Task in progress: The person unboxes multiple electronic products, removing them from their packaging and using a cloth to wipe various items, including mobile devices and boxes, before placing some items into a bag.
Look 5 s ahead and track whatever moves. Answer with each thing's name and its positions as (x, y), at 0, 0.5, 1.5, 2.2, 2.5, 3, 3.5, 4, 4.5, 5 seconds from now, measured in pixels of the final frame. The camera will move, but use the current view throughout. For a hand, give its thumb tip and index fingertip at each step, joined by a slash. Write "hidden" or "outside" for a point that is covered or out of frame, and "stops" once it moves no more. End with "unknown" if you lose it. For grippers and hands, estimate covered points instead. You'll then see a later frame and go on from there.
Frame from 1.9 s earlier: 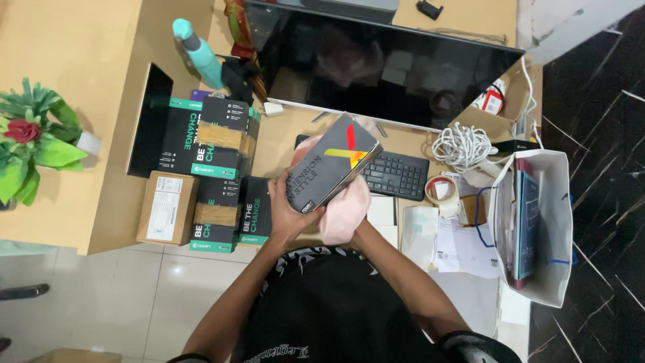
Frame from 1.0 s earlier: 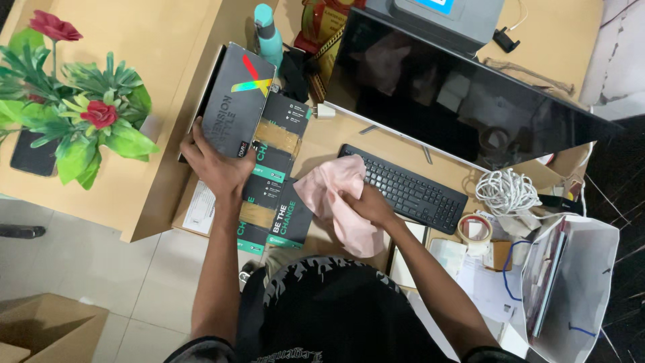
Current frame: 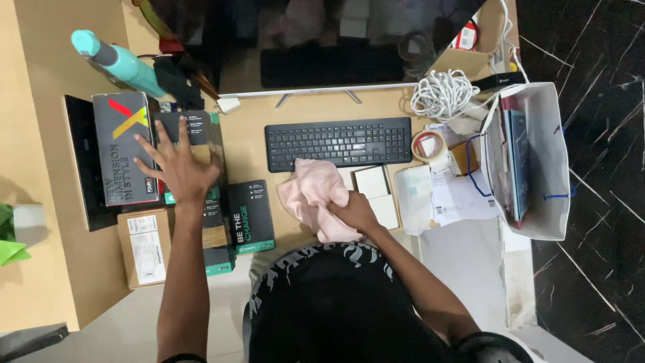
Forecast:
pink cloth: (316, 199) (317, 199) (335, 198) (376, 212) (429, 205) (367, 192) (367, 182) (359, 208) (365, 204) (379, 186)
phone box base with white insert: (376, 197) (376, 197) (376, 197) (360, 177) (352, 197) (345, 196) (338, 194) (342, 177) (333, 171) (343, 178)
left hand: (217, 149)/(184, 116) (206, 150)/(168, 118) (303, 162)/(291, 137) (357, 186)/(345, 174) (344, 187)/(338, 180) (348, 188)/(337, 179) (335, 186)/(333, 173) (327, 170)/(325, 159) (317, 160)/(313, 148) (331, 159)/(331, 146)
right hand: (329, 206)/(337, 202) (329, 205)/(342, 201) (360, 191)/(360, 185) (390, 207)/(385, 204) (436, 190)/(433, 183) (354, 214)/(352, 192) (370, 183)/(376, 172) (341, 189)/(335, 182) (352, 169)/(337, 169) (386, 166)/(378, 167)

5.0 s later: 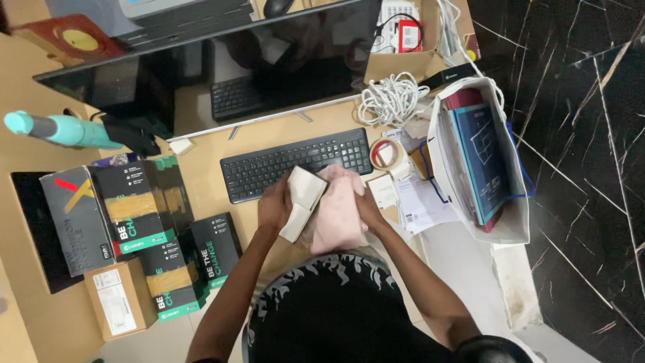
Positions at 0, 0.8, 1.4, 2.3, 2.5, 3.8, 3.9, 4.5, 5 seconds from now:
pink cloth: (338, 210) (354, 176) (355, 178) (310, 170) (327, 145) (283, 207) (284, 206) (311, 201) (360, 152)
black phone box lid with teal stripe: (448, 77) (484, 57) (483, 52) (338, 128) (284, 188) (258, 166) (257, 167) (263, 194) (256, 196)
left hand: (286, 187)/(285, 173) (459, 55)/(468, 42) (494, 57)/(487, 39) (296, 187)/(289, 175) (265, 201)/(260, 187) (247, 240)/(244, 228) (250, 245)/(247, 235) (255, 232)/(230, 205) (250, 236)/(243, 204)
right hand: (341, 190)/(336, 190) (375, 162)/(381, 150) (374, 164)/(381, 154) (312, 205)/(313, 177) (321, 158)/(336, 137) (247, 202)/(242, 201) (247, 200)/(244, 197) (275, 189)/(277, 183) (348, 183)/(370, 159)

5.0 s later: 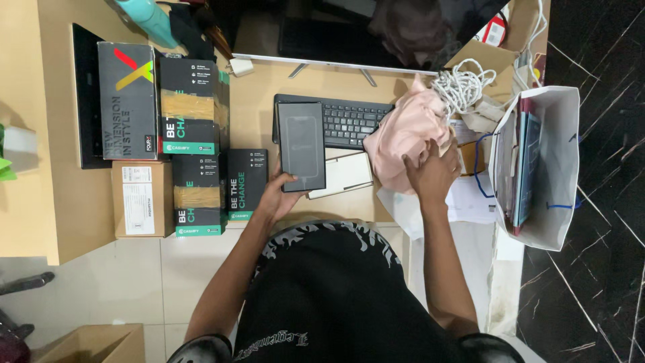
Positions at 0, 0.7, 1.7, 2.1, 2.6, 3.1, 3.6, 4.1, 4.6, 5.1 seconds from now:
black phone box lid with teal stripe: (301, 146) (344, 176) (344, 179) (341, 174) (309, 160) (242, 110) (183, 100) (175, 102) stops
left hand: (295, 181)/(292, 149) (327, 203)/(335, 158) (325, 203)/(332, 157) (320, 202)/(321, 157) (278, 187)/(314, 177) (191, 169)/(201, 146) (200, 138)/(123, 129) (193, 140)/(121, 129) (194, 140)/(122, 130) (199, 141)/(125, 131)
right hand: (401, 157)/(429, 140) (362, 168)/(371, 153) (362, 173)/(371, 159) (368, 165)/(368, 156) (317, 128)/(312, 107) (227, 70)/(244, 54) (164, 54)/(188, 39) (167, 54)/(188, 42) (167, 57)/(185, 41) (236, 65)/(238, 54)

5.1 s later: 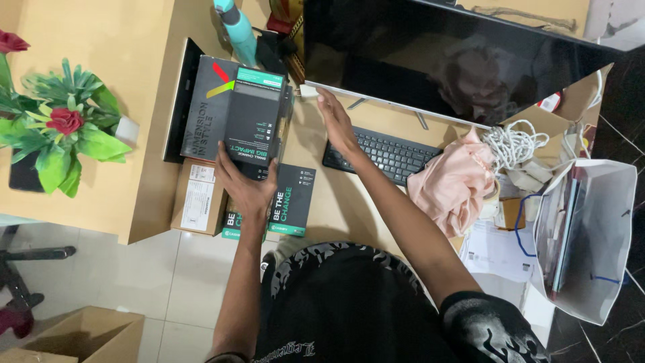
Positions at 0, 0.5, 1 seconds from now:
left hand: (275, 162)/(219, 142) (328, 157)/(318, 135) (332, 114)/(303, 88)
right hand: (322, 101)/(321, 90) (426, 191)/(449, 179) (461, 209)/(470, 200)

